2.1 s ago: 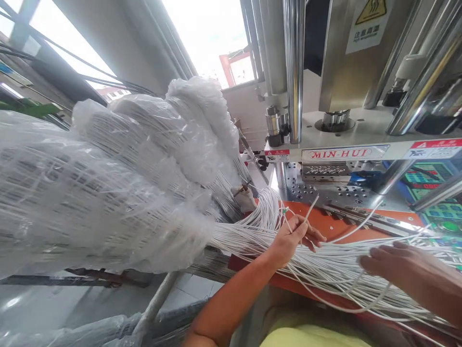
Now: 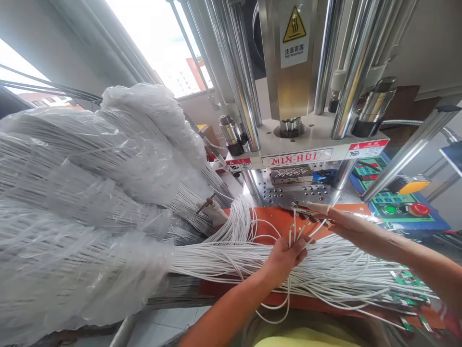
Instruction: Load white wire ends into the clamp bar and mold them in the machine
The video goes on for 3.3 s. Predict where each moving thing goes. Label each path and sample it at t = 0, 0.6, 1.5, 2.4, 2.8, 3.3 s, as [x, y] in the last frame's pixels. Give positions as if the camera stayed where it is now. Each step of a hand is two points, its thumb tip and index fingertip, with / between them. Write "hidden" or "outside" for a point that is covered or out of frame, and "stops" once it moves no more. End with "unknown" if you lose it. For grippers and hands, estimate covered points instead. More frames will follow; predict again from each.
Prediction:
metal clamp bar with slots: [312, 206] [312, 206] [312, 206] [303, 195] [300, 195] [301, 213]
long flat metal bar: [314, 215] [314, 215] [334, 215] [321, 219] stops
left hand: [308, 238]/[315, 245] [300, 227]/[302, 234] [299, 223]/[299, 231] [294, 218]/[295, 222] [296, 221]/[299, 224] [305, 236]/[310, 234]
right hand: [329, 227]/[311, 210] [342, 208]/[330, 206] [381, 226]/[376, 229] [330, 198]/[325, 199] [330, 204]/[327, 201] [311, 227]/[318, 234]

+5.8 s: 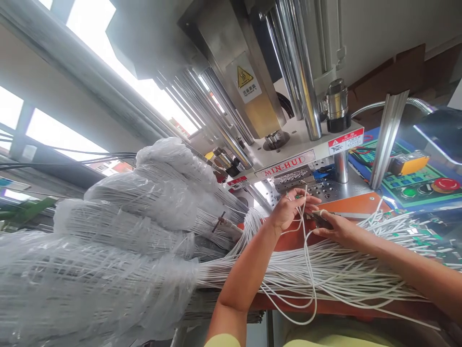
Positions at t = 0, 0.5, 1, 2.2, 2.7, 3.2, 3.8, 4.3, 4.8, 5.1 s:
small bunch of white wires: [306, 249] [311, 251] [307, 259] [306, 259] [314, 277] [309, 256] [306, 251] stops
left hand: [310, 197]/[308, 197] [310, 209]/[309, 207] [309, 222]/[311, 219] [307, 224]/[313, 223] [349, 230]/[347, 222] [319, 213]/[320, 211] [300, 212]/[303, 209] [298, 220]/[301, 221] stops

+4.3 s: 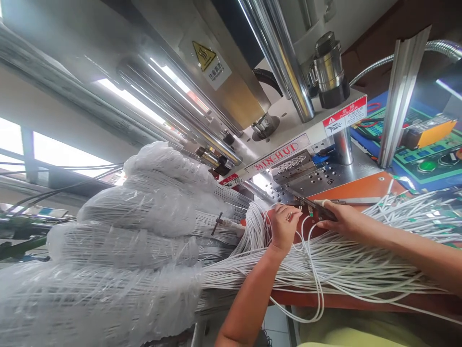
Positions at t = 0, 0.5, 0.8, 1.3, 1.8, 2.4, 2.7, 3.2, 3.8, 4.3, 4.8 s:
left hand: [299, 213]/[303, 214] [302, 212]/[306, 212] [300, 212]/[306, 211] [301, 212]/[308, 212] [300, 212]/[307, 212] [299, 212]/[308, 210] [303, 212]/[300, 203] [307, 206]/[307, 212] [306, 214]/[302, 207] [284, 204]/[283, 204] [282, 193]/[291, 190]

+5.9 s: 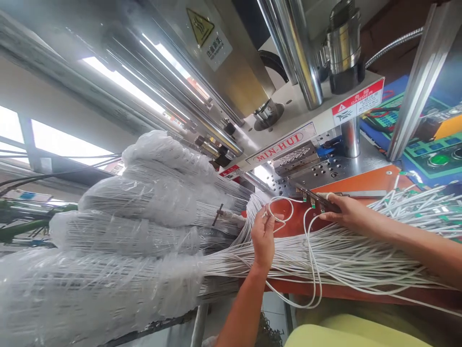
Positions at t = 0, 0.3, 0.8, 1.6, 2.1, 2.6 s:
left hand: [276, 218]/[276, 211] [271, 206]/[271, 202] [293, 198]/[295, 198] [297, 199]/[303, 199] stops

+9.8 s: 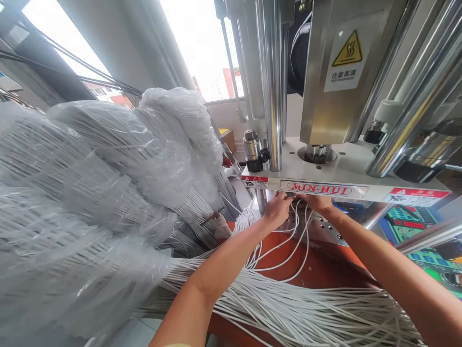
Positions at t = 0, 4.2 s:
small bunch of white wires: [295, 237] [300, 254]
left hand: [288, 204]/[295, 199] [310, 306]/[304, 314]
right hand: [295, 193]/[296, 185] [332, 306]/[313, 276]

